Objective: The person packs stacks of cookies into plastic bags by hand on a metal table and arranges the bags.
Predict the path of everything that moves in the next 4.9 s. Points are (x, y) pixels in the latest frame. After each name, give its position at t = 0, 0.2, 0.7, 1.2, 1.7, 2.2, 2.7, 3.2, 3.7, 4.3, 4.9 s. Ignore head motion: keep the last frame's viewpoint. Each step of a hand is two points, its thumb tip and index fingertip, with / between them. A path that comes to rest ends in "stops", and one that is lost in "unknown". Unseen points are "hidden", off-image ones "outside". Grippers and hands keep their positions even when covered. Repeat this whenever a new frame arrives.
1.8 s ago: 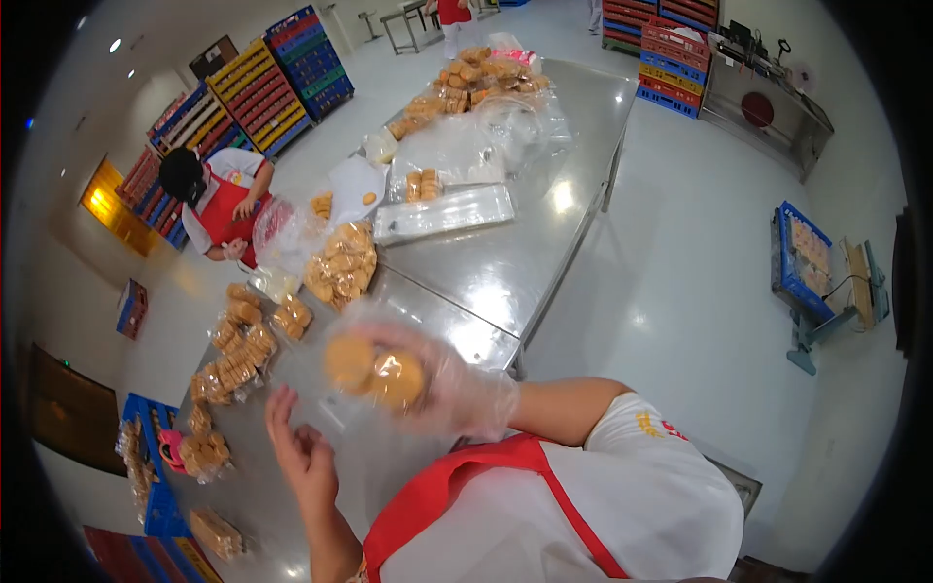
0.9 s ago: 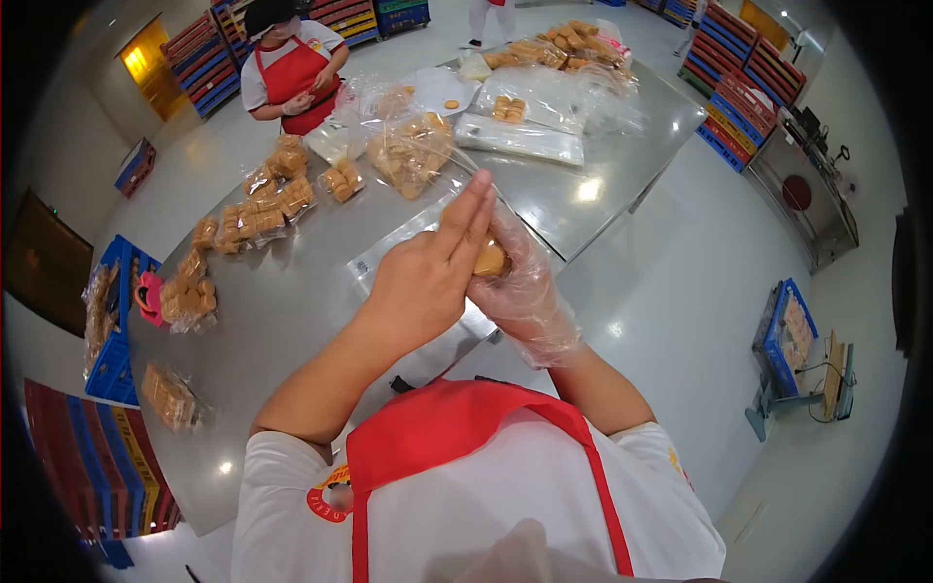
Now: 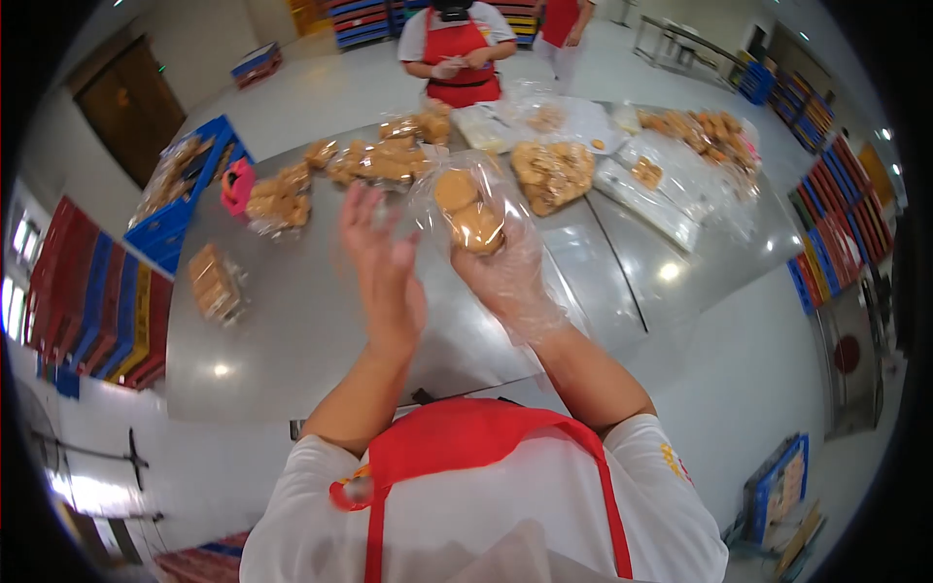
long clear plastic bag: (474, 219) (434, 255) (406, 280) (384, 309) (389, 304) (394, 305) (402, 295) stops
small clear pack of cookies: (468, 210) (402, 251) (366, 283) (365, 288) (371, 285) (371, 274) stops
small clear pack of cookies: hidden hidden (428, 162) (428, 162) (428, 162) (428, 162) (428, 162) (428, 162) (398, 221) (420, 366) (427, 369)
left hand: (404, 244)/(364, 186) (354, 237)/(369, 185) (313, 256)/(346, 203) (390, 327)/(410, 314) (429, 359)/(432, 361) (425, 356)/(434, 360) (345, 353)/(351, 353) (332, 336)/(330, 334) (331, 326)/(314, 314) (389, 332)/(395, 320) (391, 335)/(386, 341)
right hand: (456, 232)/(474, 172) (399, 276)/(396, 205) (376, 281)/(338, 242) (368, 296)/(346, 276) (364, 297)/(345, 282) (402, 327)/(387, 313) (486, 351)/(483, 352) (399, 199)/(404, 191) (391, 179)/(390, 177) (413, 303)/(412, 304) (425, 321)/(420, 333)

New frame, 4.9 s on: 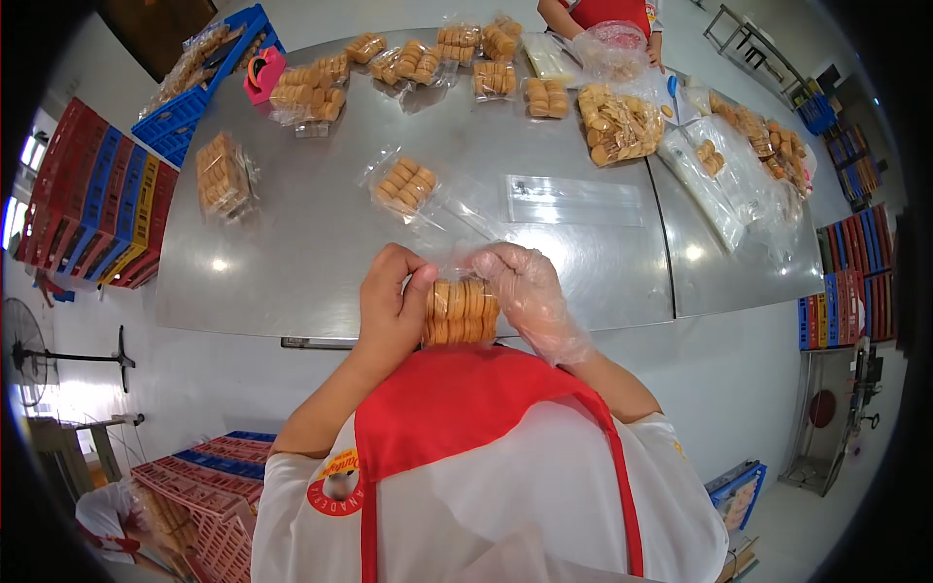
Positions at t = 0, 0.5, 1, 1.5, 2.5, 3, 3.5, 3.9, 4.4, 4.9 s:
long clear plastic bag: (437, 214) (437, 214) (437, 214) (437, 214) (437, 214) (437, 214) (437, 214) (437, 214) (471, 218) (475, 232)
small clear pack of cookies: (405, 185) (405, 185) (405, 185) (405, 185) (405, 185) (405, 185) (405, 185) (405, 185) (405, 185) (418, 200)
small clear pack of cookies: (461, 312) (452, 326) (455, 332) (454, 330) (462, 338) (465, 338) (483, 320) (567, 321) (551, 238) (519, 275)
left hand: (430, 268)/(421, 273) (409, 289)/(426, 285) (413, 291)/(408, 293) (428, 288)/(428, 278) (427, 324)/(445, 310) (437, 324)/(449, 308) (482, 296)/(487, 286) (515, 256)/(521, 244) (471, 220)/(508, 191) (511, 271)/(533, 233)
right hand: (476, 259)/(464, 270) (484, 277)/(471, 269) (471, 279)/(473, 281) (459, 277)/(455, 279) (481, 323)/(459, 307) (486, 327)/(467, 305) (478, 346)/(489, 267) (590, 318)/(568, 290) (557, 263)/(576, 195) (517, 254)/(507, 235)

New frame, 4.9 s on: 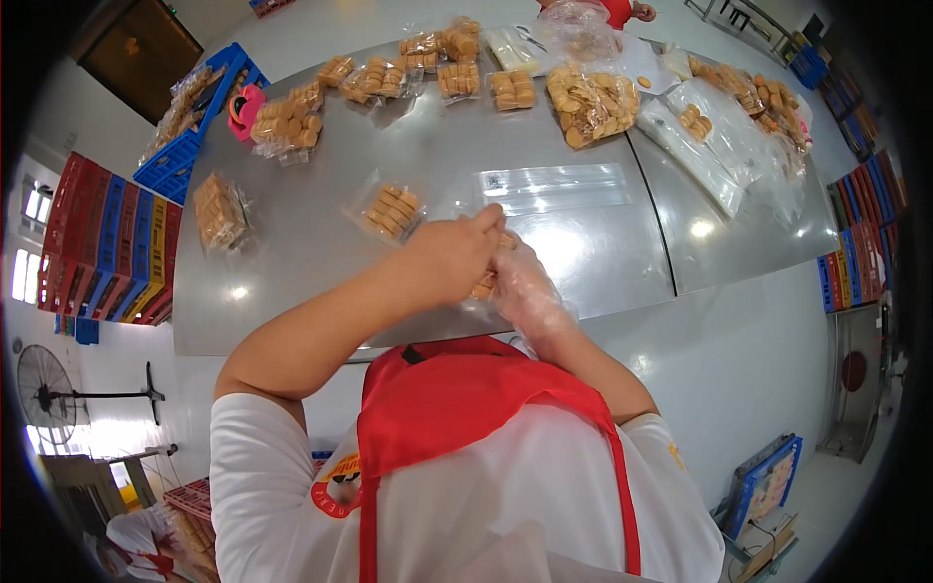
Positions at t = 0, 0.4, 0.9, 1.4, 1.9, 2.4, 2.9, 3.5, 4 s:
long clear plastic bag: (437, 233) (468, 248) (464, 246) (456, 240) (432, 237) (424, 222) (410, 223) stops
small clear pack of cookies: (392, 210) (415, 221) (412, 220) hidden hidden hidden hidden hidden hidden
small clear pack of cookies: (488, 270) (452, 238) (438, 228) (417, 208) (398, 201) (399, 189) stops
small clear pack of cookies: (286, 127) (286, 127) (286, 127) (286, 127) (286, 127) (286, 127) (286, 127) (285, 127) (268, 232)
left hand: (472, 266)/(492, 225) (504, 304)/(516, 279) (500, 308)/(515, 271) (518, 324)/(529, 287) (379, 235)/(348, 217) (395, 210)/(368, 196) (310, 206)/(311, 200) (273, 138)/(282, 143) (259, 233)/(260, 236)
right hand: (475, 248)/(471, 232) (470, 237)/(489, 235) (471, 229)/(475, 226) (449, 202)/(437, 211) (425, 247)/(425, 243) (397, 213)/(388, 205) (460, 294)/(464, 293) (508, 280)/(507, 280) (565, 220)/(560, 223)

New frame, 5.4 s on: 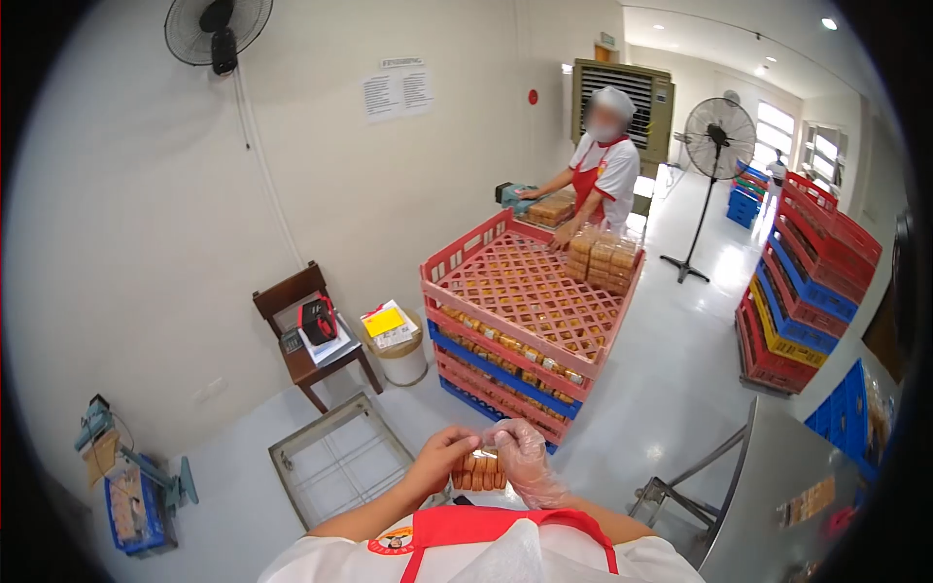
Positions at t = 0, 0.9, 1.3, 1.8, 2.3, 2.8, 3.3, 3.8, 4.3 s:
small clear pack of cookies: (480, 469) (607, 441) (599, 474) (571, 580) outside hidden hidden hidden hidden
left hand: (473, 437)/(478, 439) (590, 407)/(591, 413) (608, 447)/(607, 446) (591, 553)/(599, 565) outside unknown
right hand: (498, 436)/(493, 434) (614, 405)/(607, 412) (616, 445)/(612, 450) (608, 581)/(605, 573) outside unknown

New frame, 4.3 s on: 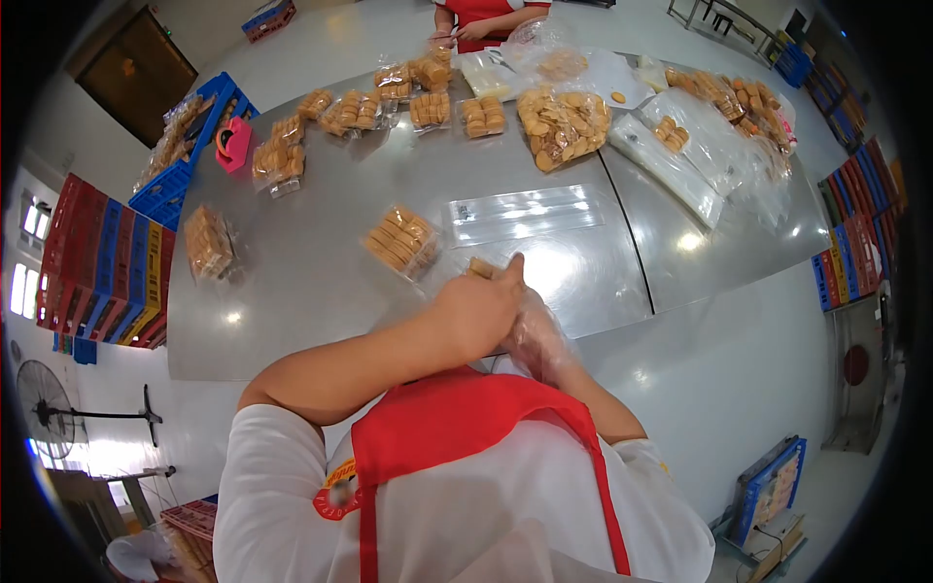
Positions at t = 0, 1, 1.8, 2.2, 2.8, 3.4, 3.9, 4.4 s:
long clear plastic bag: (442, 267) (408, 237) (400, 244) stops
small clear pack of cookies: (399, 239) (384, 173) (375, 200) stops
small clear pack of cookies: (487, 273) (389, 209) (401, 251) stops
small clear pack of cookies: (483, 115) (483, 115) (483, 115) (478, 119) (472, 126) (455, 225) (449, 362) (441, 381)
left hand: (492, 320)/(511, 278) (403, 282)/(398, 271) (335, 286)/(335, 278) (341, 278)/(340, 272) (342, 279)/(340, 275) (386, 275)/(383, 250) (423, 321)/(423, 306) (405, 336)/(401, 338)
right hand: (481, 295)/(483, 274) (372, 232)/(360, 202) (490, 238)/(477, 226) (446, 133)/(448, 96) (474, 146)/(476, 109) (481, 208)/(428, 200) (451, 316)/(451, 314) (451, 326)/(452, 339)

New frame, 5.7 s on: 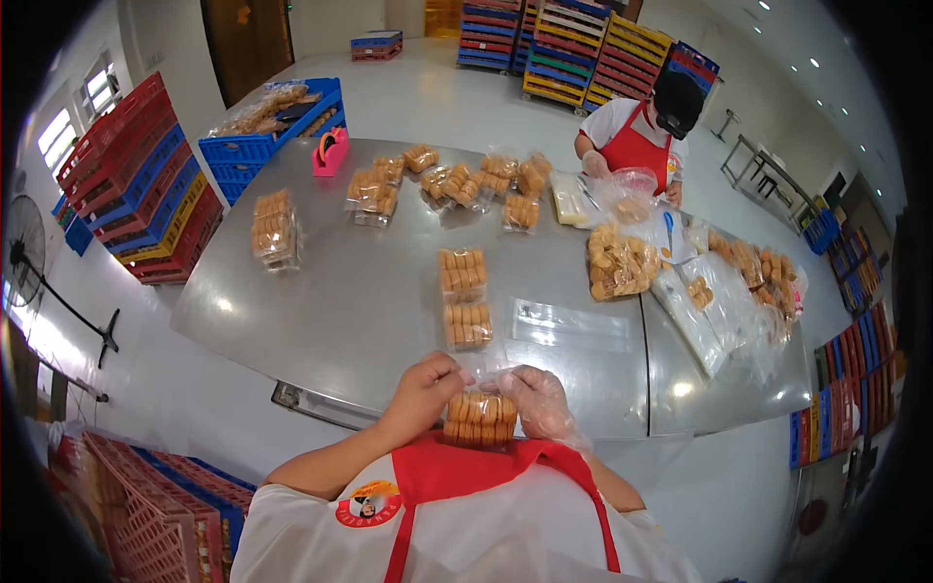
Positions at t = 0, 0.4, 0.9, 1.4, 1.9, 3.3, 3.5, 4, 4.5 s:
long clear plastic bag: (468, 316) (468, 316) (468, 316) (468, 316) (468, 316) (468, 316) (465, 319) (491, 336) (516, 364)
small clear pack of cookies: (462, 271) (462, 271) (462, 271) (462, 271) (462, 271) (462, 271) (462, 271) (475, 292) (496, 317)
small clear pack of cookies: (468, 324) (468, 324) (468, 324) (468, 324) (468, 324) (468, 324) (468, 324) (494, 339) (513, 355)
small clear pack of cookies: (480, 418) (462, 419) (427, 416) (412, 419) (445, 414) (582, 415) (549, 419) (553, 397) (563, 376)
left hand: (465, 377)/(463, 380) (453, 380)/(447, 386) (410, 394)/(428, 385) (428, 428)/(414, 406) (447, 430)/(434, 404) (475, 387)/(493, 376) (467, 373)/(490, 359) (516, 390)/(542, 366) (551, 417)/(565, 393)
right hand: (502, 377)/(491, 382) (489, 381)/(487, 384) (452, 381)/(437, 382) (438, 411)/(433, 405) (467, 393)/(452, 391) (580, 426)/(563, 390) (541, 424)/(519, 404) (544, 389)/(532, 373) (549, 395)/(547, 376)

